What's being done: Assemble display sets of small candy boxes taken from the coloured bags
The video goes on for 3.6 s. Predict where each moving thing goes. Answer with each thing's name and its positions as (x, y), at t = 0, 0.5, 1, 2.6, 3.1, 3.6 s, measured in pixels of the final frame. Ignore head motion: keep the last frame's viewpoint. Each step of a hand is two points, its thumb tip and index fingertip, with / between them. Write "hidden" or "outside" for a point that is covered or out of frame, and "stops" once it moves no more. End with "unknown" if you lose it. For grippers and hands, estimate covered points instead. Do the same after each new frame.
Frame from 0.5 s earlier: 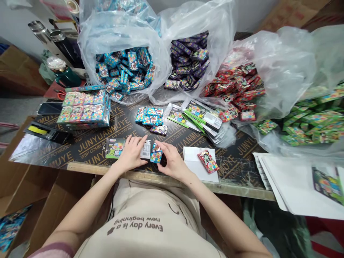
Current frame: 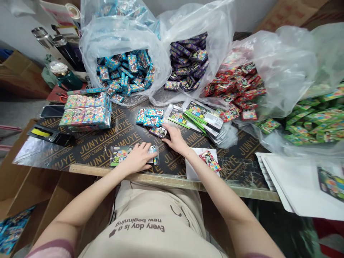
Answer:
clear sleeve with green and black printed card: (133, 156) (132, 156) (141, 153) (150, 161) (141, 175) hidden
small blue candy box: (153, 154) hidden hidden (137, 146) (137, 152) hidden
small purple candy box: (159, 132) (173, 146) (165, 157) (142, 155) (139, 166) hidden
small red candy box: (231, 114) (231, 114) (231, 114) hidden (225, 115) (169, 141)
left hand: (149, 164)/(157, 153) (148, 164)/(154, 142) (154, 162)/(159, 136) (159, 172)/(159, 164) (151, 183)/(149, 171) unknown
right hand: (163, 138)/(163, 125) (171, 148)/(172, 131) (169, 165)/(161, 146) (207, 124)/(218, 113) (214, 116)/(226, 104) (173, 135)/(174, 126)

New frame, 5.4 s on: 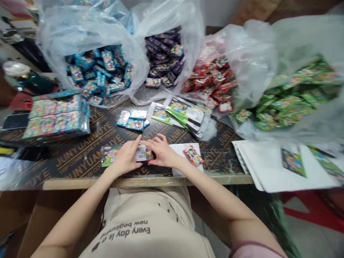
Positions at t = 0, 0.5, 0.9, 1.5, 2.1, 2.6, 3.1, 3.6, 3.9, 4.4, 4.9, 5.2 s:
clear sleeve with green and black printed card: (124, 155) (125, 157) (126, 157) (127, 158) (127, 155) (134, 149) (149, 156) (148, 159) (150, 161) (152, 159) stops
small green candy box: (242, 115) (238, 115) (216, 130) (170, 159) (163, 144) (153, 143) hidden hidden hidden hidden hidden hidden
left hand: (138, 160)/(139, 134) (143, 159)/(145, 139) (143, 158)/(145, 140) (167, 153)/(168, 151) (147, 160)/(143, 136) (145, 158)/(140, 130) (140, 132)/(142, 137) (147, 136)/(144, 135) (151, 137)/(147, 137) (149, 140)/(156, 141) stops
right hand: (147, 161)/(141, 140) (230, 119)/(233, 108) unknown

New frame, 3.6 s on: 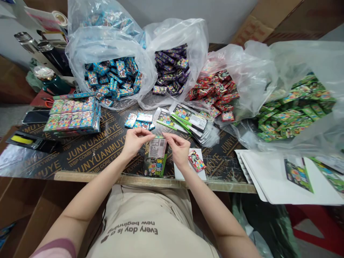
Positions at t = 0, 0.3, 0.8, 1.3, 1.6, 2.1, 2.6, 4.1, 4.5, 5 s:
clear sleeve with green and black printed card: (155, 157) (157, 159) (159, 158) (159, 158) (159, 158) (159, 158) (158, 159) (145, 147) (153, 158) (157, 160)
left hand: (155, 136)/(153, 136) (158, 138)/(155, 138) (157, 140)/(163, 142) (156, 140)/(162, 142) (156, 140)/(162, 141) (156, 140)/(162, 141) (156, 142)/(154, 144) (151, 149)/(153, 140) (153, 145)/(154, 142) (156, 149)/(161, 148)
right hand: (165, 136)/(164, 135) (165, 136)/(166, 137) (189, 141)/(188, 141) (190, 148)/(190, 149) (191, 147)/(189, 149) (193, 148)/(192, 150) (168, 139)/(170, 128) (198, 146)/(196, 146) (165, 140)/(168, 127) (174, 143)/(175, 141)

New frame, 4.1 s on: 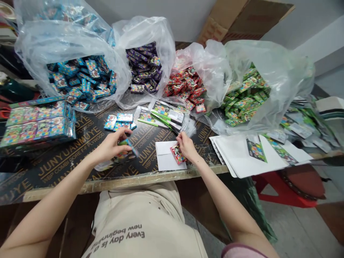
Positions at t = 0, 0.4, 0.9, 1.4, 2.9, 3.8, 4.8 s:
clear sleeve with green and black printed card: (125, 147) (133, 157) (136, 158) (134, 158) (32, 119) (34, 121) (34, 121)
clear sleeve with green and black printed card: (148, 117) (148, 117) (148, 117) (148, 117) (148, 117) (151, 117) (123, 161)
left hand: (132, 148)/(133, 139) (132, 144)/(133, 141) (135, 147)/(139, 145) (134, 147)/(135, 149) (44, 135)/(49, 124) (132, 142)/(131, 131) (130, 166)/(140, 154)
right hand: (178, 139)/(177, 139) (143, 137)/(145, 124) (151, 139)/(151, 137) (133, 143)/(140, 144) (140, 144)/(141, 143) (155, 120)/(153, 120) (134, 150)/(136, 134)

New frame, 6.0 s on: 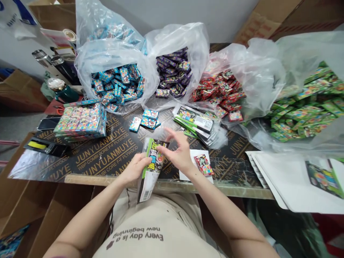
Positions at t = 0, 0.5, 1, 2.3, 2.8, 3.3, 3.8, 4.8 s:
clear sleeve with green and black printed card: (151, 168) (153, 152) (160, 155) (159, 163) (136, 156) (131, 154) (135, 157) (133, 158)
small blue candy box: (148, 123) (148, 123) (148, 123) (148, 123) (148, 122) (151, 146) (164, 155) (158, 155)
left hand: (153, 158)/(158, 161) (152, 146)/(149, 154) (157, 154)/(158, 148) (158, 153)/(157, 155) (119, 146)/(115, 144) (156, 144)/(155, 152) (145, 168)/(151, 145) (146, 167)/(151, 145)
right hand: (157, 147)/(163, 130) (158, 162)/(156, 153) (167, 148)/(165, 142) (171, 154)/(167, 149) (152, 128)/(151, 120) (153, 161)/(155, 130) (164, 165)/(164, 147) (159, 166)/(157, 145)

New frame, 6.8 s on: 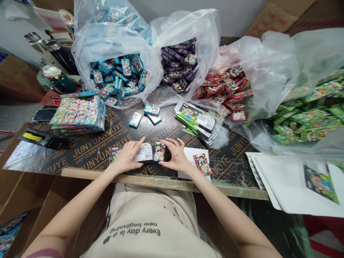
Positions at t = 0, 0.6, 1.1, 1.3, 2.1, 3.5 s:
clear sleeve with green and black printed card: (132, 153) (138, 152) (137, 154) (136, 154) (134, 156) (139, 154)
small red candy box: hidden hidden (226, 100) (189, 126) (168, 148) hidden
left hand: (141, 162)/(145, 138) (146, 160)/(149, 136) (144, 161)/(149, 141) (155, 154)/(153, 137) (147, 165)/(151, 139) (153, 162)/(152, 144)
right hand: (161, 161)/(160, 142) (190, 124)/(193, 114) (222, 101)/(223, 96) (197, 125)/(192, 122) (165, 157)/(168, 139) unknown

